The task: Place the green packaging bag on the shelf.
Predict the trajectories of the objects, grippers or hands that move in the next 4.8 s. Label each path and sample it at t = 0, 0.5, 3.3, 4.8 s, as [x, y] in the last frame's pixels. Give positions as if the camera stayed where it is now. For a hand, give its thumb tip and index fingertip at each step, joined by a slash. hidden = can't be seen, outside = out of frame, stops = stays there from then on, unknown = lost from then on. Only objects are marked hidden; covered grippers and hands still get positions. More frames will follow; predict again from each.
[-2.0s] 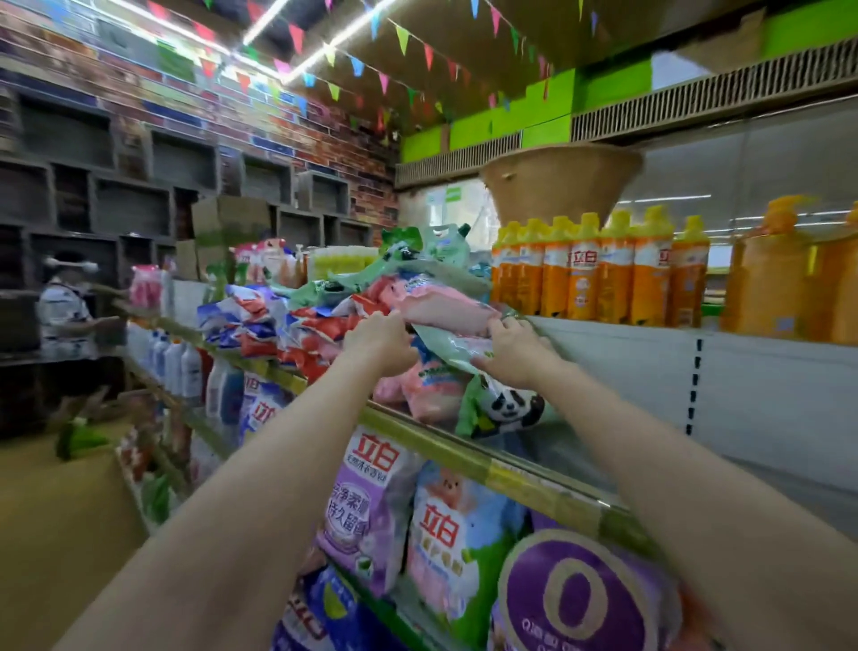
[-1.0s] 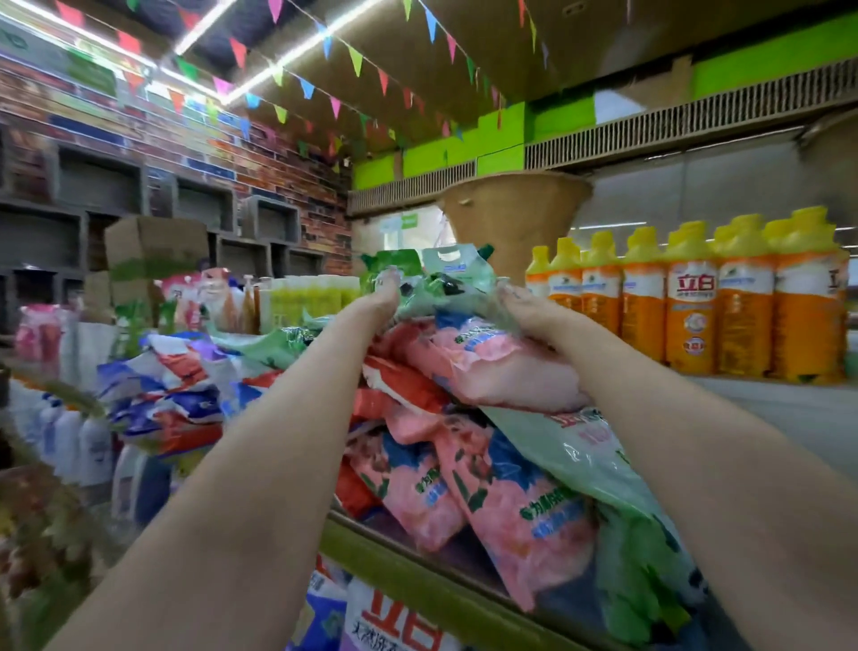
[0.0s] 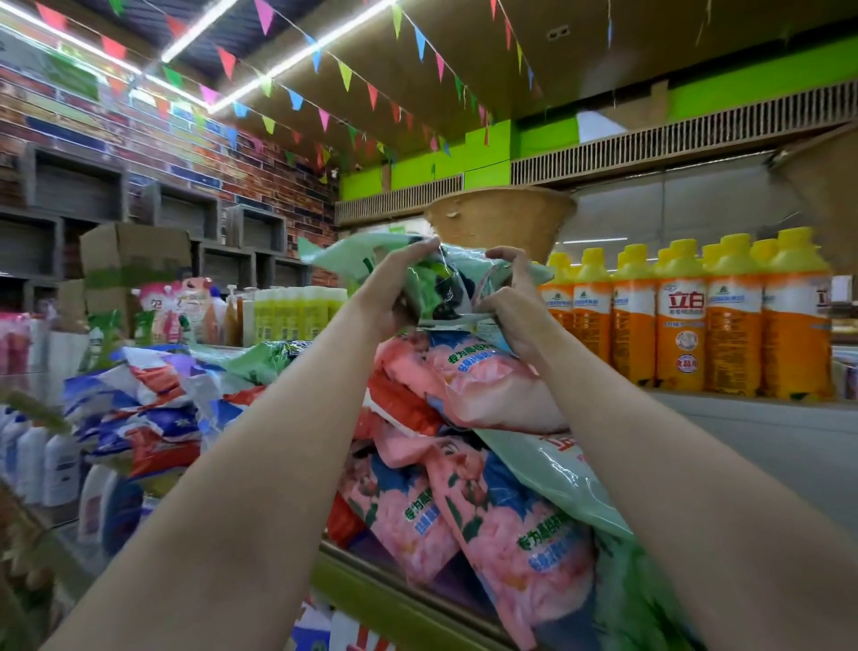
green panda detergent bag: [438, 279] [533, 247] hidden hidden
left hand: [459, 251]/[456, 274] [502, 261]/[438, 169] outside outside
right hand: [482, 317]/[481, 253] [653, 305]/[603, 341] unknown

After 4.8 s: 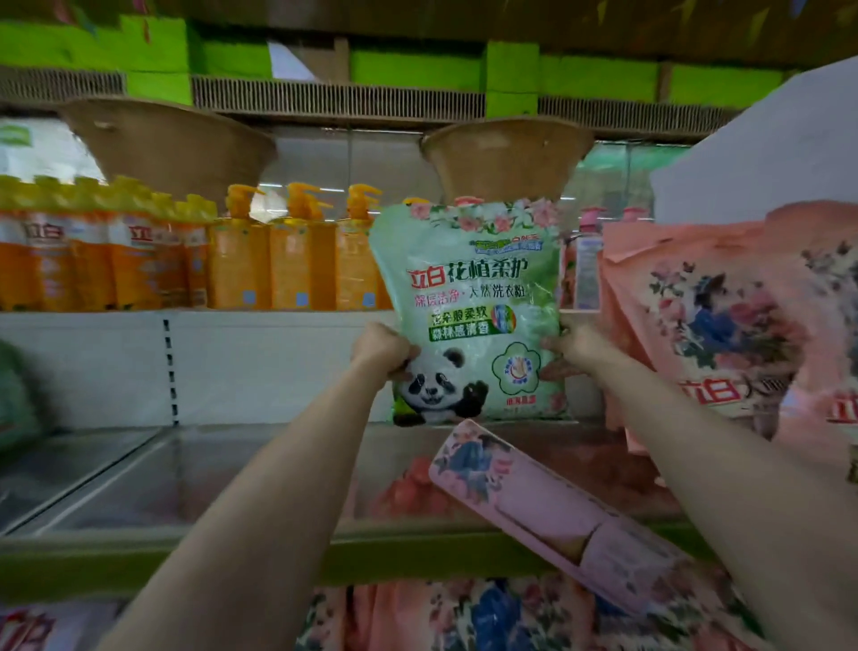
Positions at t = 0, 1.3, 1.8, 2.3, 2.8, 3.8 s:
green panda detergent bag: [473, 311] [447, 564] [447, 564] [447, 564] [407, 499] [431, 351]
left hand: [415, 351]/[407, 355] [292, 394]/[285, 403] [198, 390]/[193, 393] [235, 434]/[250, 432] [441, 444]/[425, 432] [416, 353]/[395, 367]
right hand: [538, 343]/[535, 337] [372, 439]/[381, 411] [305, 419]/[319, 402] [316, 410]/[311, 390] [349, 317]/[362, 302] [467, 409]/[509, 365]

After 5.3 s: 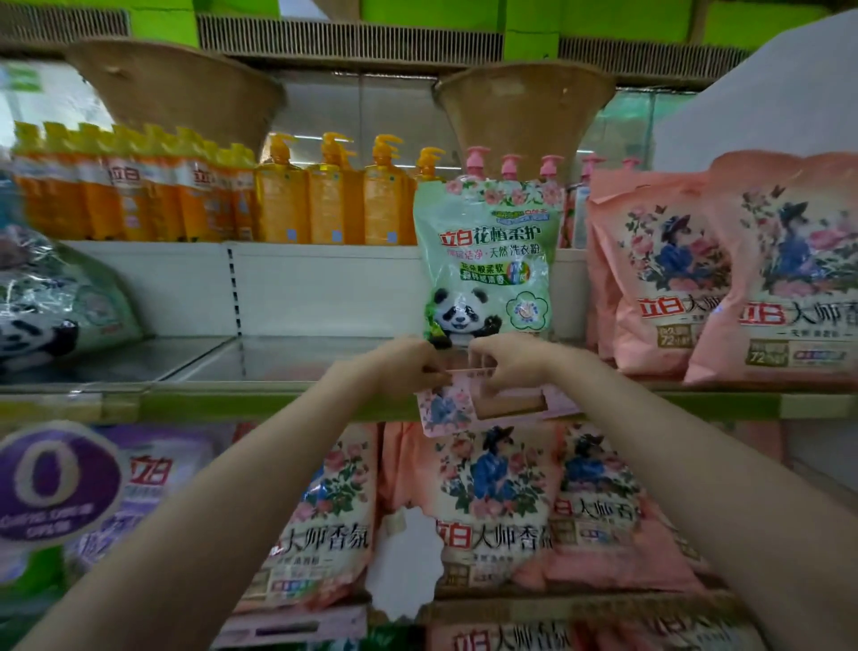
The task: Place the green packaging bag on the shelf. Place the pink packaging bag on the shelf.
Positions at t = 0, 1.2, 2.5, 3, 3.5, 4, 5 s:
pink floral spouted detergent pouch: outside outside outside outside outside [254, 234] [327, 262]
left hand: [449, 375]/[429, 390] [118, 382]/[129, 367] outside outside outside [221, 278]/[216, 240] [270, 309]/[266, 304]
right hand: [475, 393]/[471, 374] [248, 371]/[262, 351] outside/[8, 240] outside [52, 197]/[56, 212] [288, 265]/[279, 265] [361, 296]/[370, 296]

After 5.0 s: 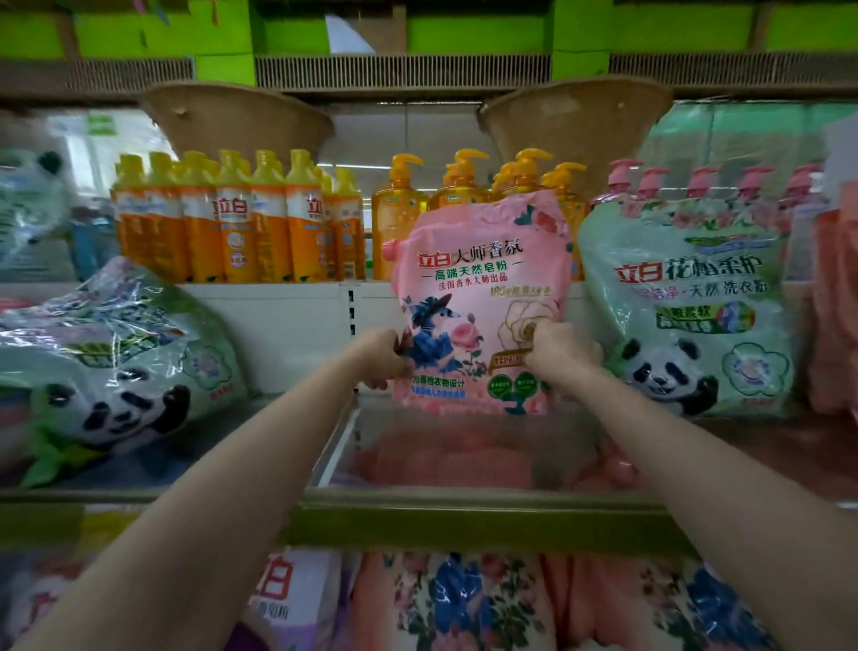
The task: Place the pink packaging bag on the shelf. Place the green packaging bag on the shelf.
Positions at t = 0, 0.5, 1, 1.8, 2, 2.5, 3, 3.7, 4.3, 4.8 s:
green panda detergent bag: [114, 373] [114, 373] [134, 358] [198, 167] [246, 233] [525, 308] [685, 298] [623, 323] [616, 312] [616, 312]
left hand: [408, 365]/[402, 360] [191, 338]/[179, 333] [89, 358]/[30, 400] [11, 138]/[1, 146] [91, 234]/[77, 226] [471, 305]/[448, 311] [704, 309]/[700, 308] [652, 347]/[625, 350] [639, 378]/[595, 366] [137, 432]/[80, 410]
right hand: [526, 350]/[537, 350] [316, 348]/[315, 340] [202, 389]/[216, 371] [265, 247]/[293, 272] [334, 285]/[352, 311] [802, 387]/[715, 413] outside [813, 391]/[783, 380] [764, 367]/[740, 345] [322, 414]/[314, 366]

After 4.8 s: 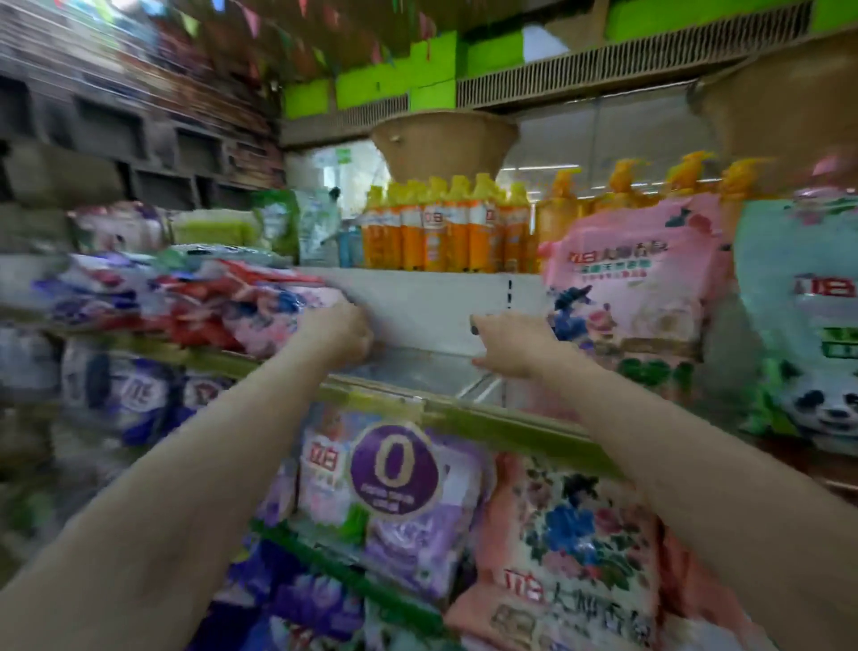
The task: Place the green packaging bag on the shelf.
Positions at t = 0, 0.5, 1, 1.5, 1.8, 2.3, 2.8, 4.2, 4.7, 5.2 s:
green panda detergent bag: [221, 255] [221, 255] [221, 255] [221, 255] [221, 255] [204, 255] [200, 244] [738, 321] outside outside
left hand: [385, 342]/[360, 329] [174, 338]/[168, 322] [211, 284]/[194, 286] [218, 259]/[189, 257] [202, 243]/[196, 258] [208, 245]/[206, 259] [196, 231]/[196, 226] [596, 341]/[622, 314] outside outside
right hand: [477, 350]/[476, 323] [282, 332]/[292, 311] [294, 284]/[301, 269] [269, 260]/[276, 253] [243, 253]/[251, 243] [244, 266]/[258, 271] [268, 251]/[280, 257] [759, 433]/outside outside outside

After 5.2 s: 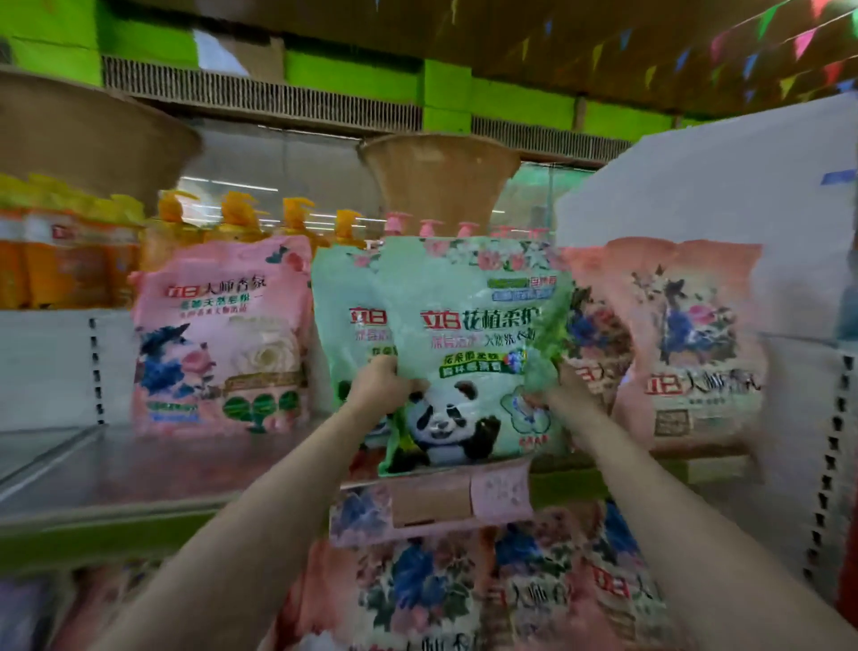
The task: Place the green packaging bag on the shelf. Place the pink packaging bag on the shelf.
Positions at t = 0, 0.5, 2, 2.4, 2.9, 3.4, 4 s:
left hand: [425, 380]/[413, 374] [381, 431]/[357, 432] unknown
right hand: [515, 393]/[535, 368] [553, 420]/[546, 399] outside outside outside outside outside

